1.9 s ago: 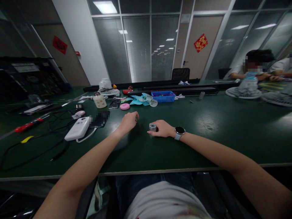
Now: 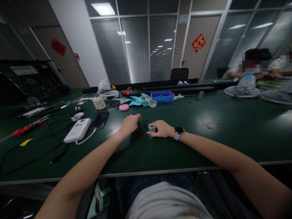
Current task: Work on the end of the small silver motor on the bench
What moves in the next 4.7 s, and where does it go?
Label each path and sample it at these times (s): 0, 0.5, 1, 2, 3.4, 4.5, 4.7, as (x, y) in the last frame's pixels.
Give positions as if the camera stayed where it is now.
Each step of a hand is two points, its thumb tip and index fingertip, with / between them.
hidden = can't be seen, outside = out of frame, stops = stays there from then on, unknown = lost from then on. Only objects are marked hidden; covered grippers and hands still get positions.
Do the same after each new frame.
left hand: (134, 123)/(141, 120) (136, 123)/(142, 121) (139, 123)/(143, 122) (140, 124)/(139, 119) (149, 124)/(151, 124) (152, 124)/(152, 123) (152, 125)/(153, 124)

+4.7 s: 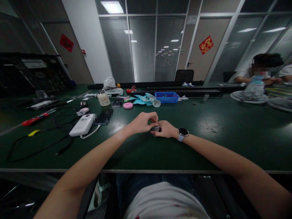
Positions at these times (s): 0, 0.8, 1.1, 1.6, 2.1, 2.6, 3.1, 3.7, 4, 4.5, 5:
left hand: (156, 125)/(157, 124) (157, 126)/(156, 125) (157, 126)/(157, 126) (157, 123)/(157, 122) (148, 119)/(151, 117) (144, 122)/(147, 120) (146, 125)/(149, 123) (146, 125)/(150, 124) (144, 124)/(151, 124) (145, 122)/(153, 119) (149, 120)/(156, 118)

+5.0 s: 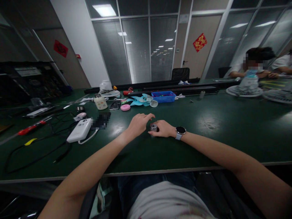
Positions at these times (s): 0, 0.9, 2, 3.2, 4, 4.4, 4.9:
left hand: (146, 121)/(154, 118) (149, 126)/(154, 123) (145, 128)/(153, 123) (155, 123)/(155, 119) (157, 127)/(156, 122) (157, 125)/(155, 123) (156, 125)/(155, 125)

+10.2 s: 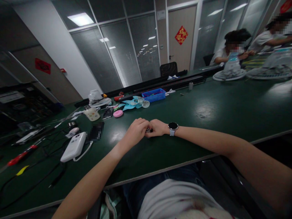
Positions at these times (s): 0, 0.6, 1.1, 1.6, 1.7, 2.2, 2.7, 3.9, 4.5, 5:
left hand: (146, 125)/(149, 130) (147, 125)/(150, 130) (147, 127)/(152, 132) (147, 125)/(148, 126) (147, 126)/(148, 125) (146, 126)/(145, 126) (144, 124)/(141, 125) (147, 128)/(148, 125) stops

